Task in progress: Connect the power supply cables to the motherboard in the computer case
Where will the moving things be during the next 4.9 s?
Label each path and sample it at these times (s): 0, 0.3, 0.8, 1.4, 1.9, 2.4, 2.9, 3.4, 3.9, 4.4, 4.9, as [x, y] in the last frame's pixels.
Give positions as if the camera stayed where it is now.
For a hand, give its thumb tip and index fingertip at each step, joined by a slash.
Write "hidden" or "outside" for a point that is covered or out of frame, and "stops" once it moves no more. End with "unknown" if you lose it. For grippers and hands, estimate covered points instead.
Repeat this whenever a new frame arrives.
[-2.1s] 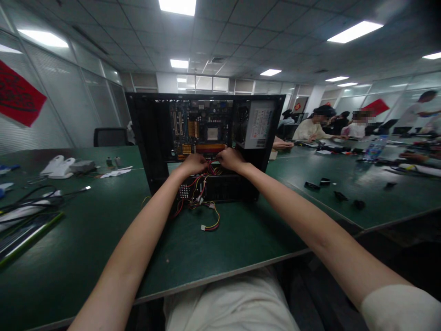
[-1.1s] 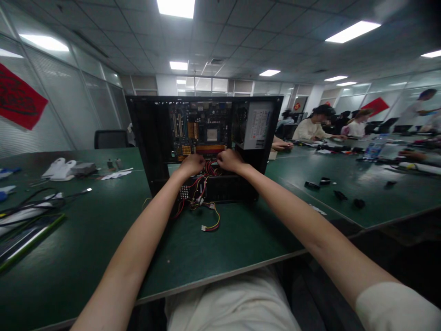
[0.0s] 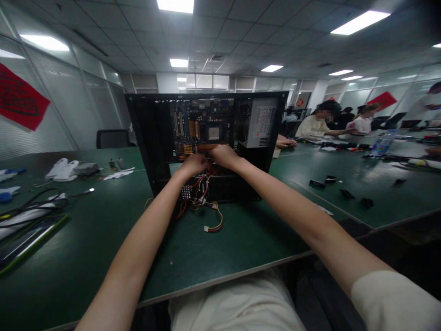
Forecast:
right hand: [212, 157]/[212, 158] [219, 155]/[217, 157] [222, 159]/[217, 159] [222, 159]/[219, 160] [224, 159]/[219, 160] [223, 159]/[219, 160] [223, 160]/[219, 160] [223, 160]/[219, 159] [223, 160]/[219, 159] [221, 159]/[218, 159] [218, 162]/[220, 166]

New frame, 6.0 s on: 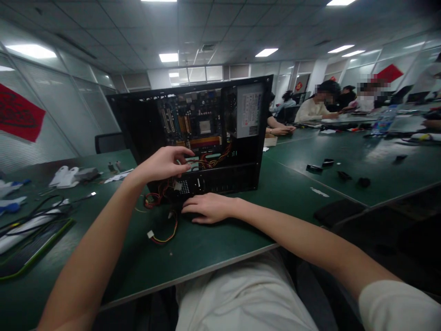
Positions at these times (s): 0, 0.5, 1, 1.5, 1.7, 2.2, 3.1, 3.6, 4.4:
multicolored power supply cable bundle: [189, 171] [190, 174] [196, 178] [195, 181] [197, 179] [229, 153] [232, 154] [230, 151] [211, 162]
left hand: [193, 168]/[196, 158] [184, 172]/[194, 166] [179, 178]/[191, 175] [184, 182]/[191, 174] [185, 182]/[191, 173] [184, 166]/[186, 166] [193, 164]/[200, 165] [216, 161]/[216, 166] [199, 164]/[205, 166]
right hand: [192, 222]/[181, 214] [184, 238]/[190, 229] [195, 178]/[210, 193] [192, 214]/[194, 211] [193, 201]/[194, 200] [234, 129]/[238, 149] [238, 140]/[244, 152] [232, 138]/[248, 146] [228, 155]/[223, 159]

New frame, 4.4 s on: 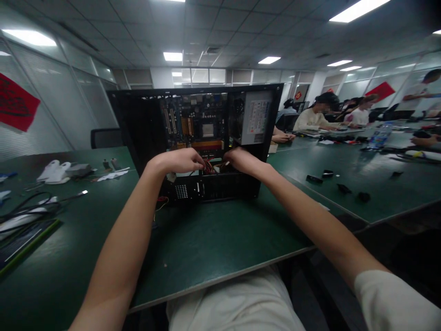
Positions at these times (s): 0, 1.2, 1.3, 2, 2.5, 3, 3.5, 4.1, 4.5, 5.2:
multicolored power supply cable bundle: [212, 166] [220, 165] [220, 166] [212, 163] [212, 167] [213, 163] [218, 165] [218, 163] [219, 166] [216, 154]
left hand: [200, 168]/[206, 171] [214, 161]/[219, 165] [213, 155]/[217, 160] [211, 148]/[212, 155] [212, 159]/[211, 162] [214, 154]/[216, 154] [215, 170]/[216, 162] [215, 162]/[216, 162] [214, 168]/[217, 168] [208, 144]/[214, 144]
right hand: [229, 161]/[224, 164] [236, 161]/[234, 154] [238, 164]/[234, 157] [215, 158]/[218, 166] [210, 164]/[208, 165] [218, 149]/[221, 158] [219, 156]/[226, 167] [221, 157]/[227, 166] [225, 168]/[226, 171] [249, 158]/[240, 161]

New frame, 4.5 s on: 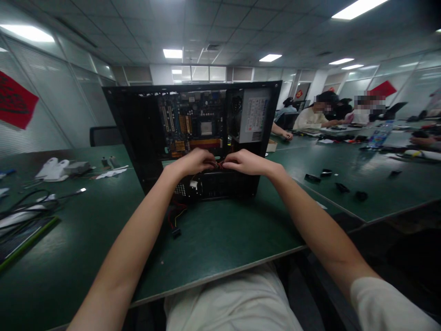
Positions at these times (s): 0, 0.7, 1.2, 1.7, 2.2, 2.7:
multicolored power supply cable bundle: [217, 165] [214, 152] [220, 166] [225, 164] [222, 174] [227, 182]
left hand: [212, 166]/[215, 166] [205, 142]/[212, 142] [212, 182]/[219, 185] [222, 196]/[217, 204] [207, 186]/[222, 189] [225, 208]/[228, 215]
right hand: [223, 166]/[224, 170] [247, 156]/[239, 159] [230, 136]/[225, 135] [208, 116]/[211, 117] [233, 215]/[230, 196] [225, 223]/[225, 207]

